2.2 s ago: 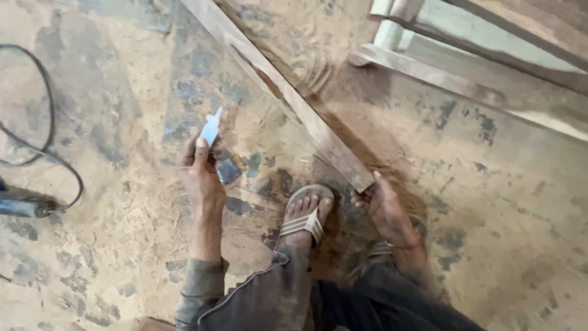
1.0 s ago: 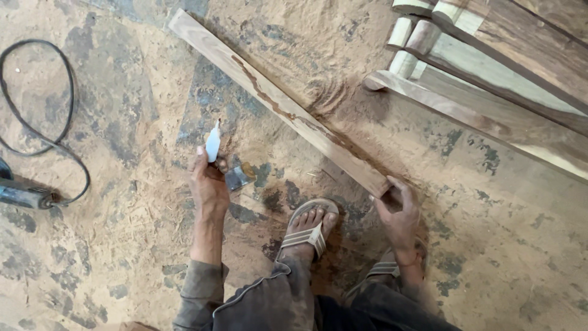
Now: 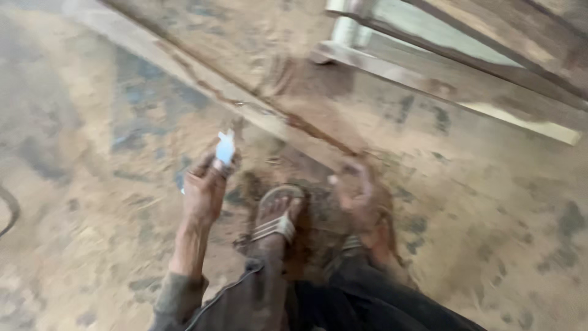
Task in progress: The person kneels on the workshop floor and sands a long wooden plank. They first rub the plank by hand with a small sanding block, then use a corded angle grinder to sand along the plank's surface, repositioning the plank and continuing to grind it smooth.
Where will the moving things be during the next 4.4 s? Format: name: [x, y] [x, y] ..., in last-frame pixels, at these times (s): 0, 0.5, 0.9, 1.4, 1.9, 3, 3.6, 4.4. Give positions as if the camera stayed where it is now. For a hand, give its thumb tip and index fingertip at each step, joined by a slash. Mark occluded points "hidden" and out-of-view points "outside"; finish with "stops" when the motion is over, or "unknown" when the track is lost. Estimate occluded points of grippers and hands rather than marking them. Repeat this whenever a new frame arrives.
long wooden plank: [216, 92] [265, 82] [265, 82] [265, 82] [265, 82] [265, 82] [265, 82] [274, 79]
small white glue bottle: [225, 149] outside outside hidden hidden outside outside hidden
teal corded angle grinder: outside outside outside outside outside [2, 262] [230, 151] [170, 137]
left hand: [235, 151]/[238, 135] [353, 187]/[357, 162] [335, 196]/[337, 179] [337, 220]/[337, 211] [231, 188]/[224, 172] [4, 261]/outside [235, 179]/[200, 161] [195, 156]/[127, 115]
right hand: [337, 173]/[347, 151] [452, 159]/[465, 143] outside unknown

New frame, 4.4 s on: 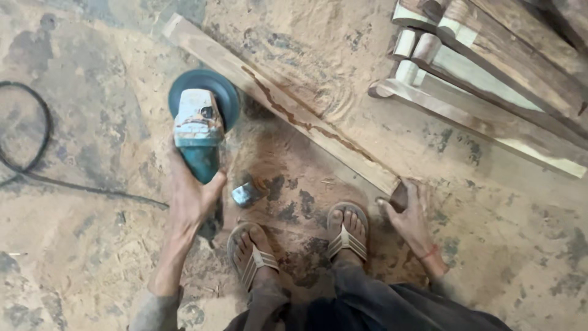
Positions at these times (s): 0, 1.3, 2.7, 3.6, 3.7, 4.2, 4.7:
long wooden plank: [285, 109] [262, 114] [283, 129] [259, 116] [260, 118] [276, 123] [280, 109]
teal corded angle grinder: [199, 152] [354, 208] [204, 119] [340, 215] [352, 223] [201, 145] [123, 193]
left hand: [222, 169]/[169, 131] [330, 244]/[317, 181] [216, 145]/[188, 115] [323, 247]/[310, 212] [332, 255]/[319, 216] [211, 171]/[185, 147] [150, 193]/[118, 183]
right hand: [383, 198]/[402, 176] [386, 209]/[396, 186] [386, 221]/[400, 200] [382, 224]/[393, 202] [380, 225]/[390, 204] [378, 220]/[391, 203] [385, 205]/[397, 187]

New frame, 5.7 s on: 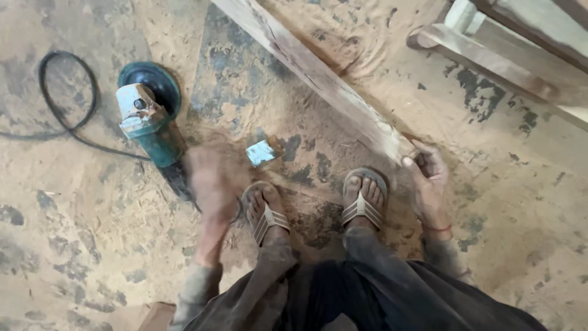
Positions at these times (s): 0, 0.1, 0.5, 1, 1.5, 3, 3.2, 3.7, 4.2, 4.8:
long wooden plank: [308, 69] [306, 70] [285, 60] [281, 68] [279, 70] [284, 71] [283, 70] [280, 66] [280, 67] [274, 68]
small flat metal scraper: [261, 153] [261, 153] [259, 127] [255, 22] [260, 65] hidden hidden [302, 95] [270, 62] hidden
left hand: [230, 158]/[213, 140] [257, 164]/[249, 139] [256, 136]/[259, 131] [249, 37]/[255, 20] [254, 76]/[261, 54] [243, 4]/[242, 0] [260, 65]/[273, 47] [294, 111]/[302, 99] [256, 91]/[269, 72] [287, 98]/[299, 76]
right hand: [407, 161]/[412, 144] [403, 163]/[410, 145] [399, 165]/[401, 147] [389, 175]/[389, 158] [389, 179]/[389, 163] [394, 174]/[394, 158] [395, 175]/[395, 159] [396, 172]/[396, 156] stops

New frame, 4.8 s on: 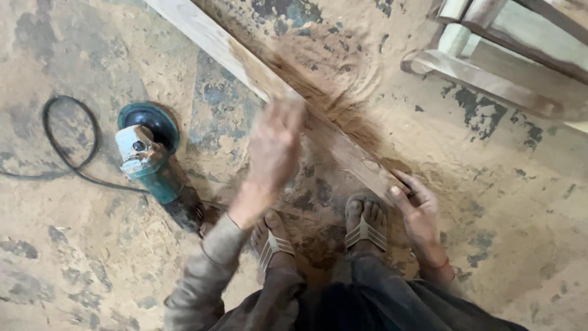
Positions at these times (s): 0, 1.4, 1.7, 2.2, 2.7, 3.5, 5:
long wooden plank: [271, 89] [267, 85] [263, 84] [263, 84] [259, 87] stops
small flat metal scraper: hidden hidden [323, 140] [316, 128] [330, 147] [355, 179] [279, 118]
left hand: [284, 123]/[295, 101] [273, 113]/[283, 95] [311, 160]/[329, 145] [296, 154]/[314, 136] [286, 124]/[290, 106] [334, 199]/[354, 180] [275, 138]/[291, 118]
right hand: [393, 188]/[393, 171] [389, 188]/[389, 171] [388, 188]/[386, 171] [387, 188]/[386, 172] [382, 191]/[382, 174] stops

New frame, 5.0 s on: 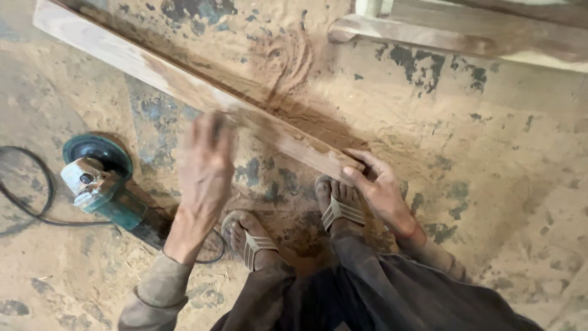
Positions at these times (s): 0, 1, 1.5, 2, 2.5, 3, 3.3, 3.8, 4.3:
long wooden plank: [198, 94] [201, 104] [208, 102] [200, 100] [200, 103] [197, 101] [198, 102] [210, 98] [256, 82]
small flat metal scraper: [223, 120] [259, 145] [270, 161] [279, 175] [310, 152] [311, 153] [294, 159] [266, 170] [242, 187]
left hand: [225, 139]/[234, 116] [260, 153]/[262, 143] [319, 194]/[330, 175] [282, 179]/[283, 171] [301, 177]/[315, 161] [307, 169]/[309, 154] [319, 180]/[323, 151] [268, 177]/[271, 162] [244, 187]/[245, 179]
right hand: [346, 170]/[344, 152] [361, 178]/[365, 149] [364, 171]/[365, 142] [363, 174]/[365, 145] [362, 178]/[366, 149] [369, 175]/[367, 150] [378, 173]/[376, 147] [377, 155]/[388, 120] [372, 141]/[356, 140]

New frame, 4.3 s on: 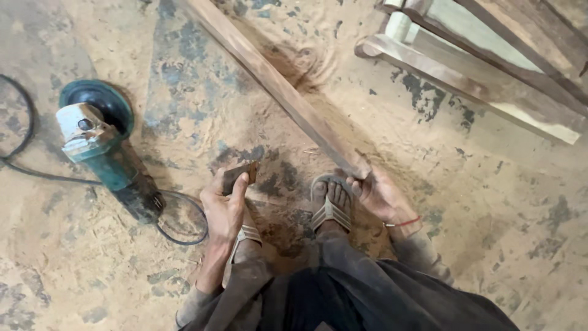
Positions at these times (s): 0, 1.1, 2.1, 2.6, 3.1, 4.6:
long wooden plank: [271, 81] [282, 58] [266, 37] [266, 37] [266, 37] [264, 51]
teal corded angle grinder: [108, 161] [108, 161] [224, 153] [248, 126] [217, 110] [206, 74]
small flat metal scraper: [241, 175] [244, 164] hidden hidden hidden [263, 166]
left hand: [243, 175]/[245, 168] [244, 162]/[236, 149] [241, 195]/[212, 162] [263, 159]/[226, 130] [239, 125]/[193, 93] [223, 105]/[182, 65]
right hand: [366, 158]/[351, 156] [366, 151]/[359, 155] [211, 171]/[218, 137] [236, 126]/[237, 114] [271, 157]/[273, 132] [359, 160]/[372, 140]

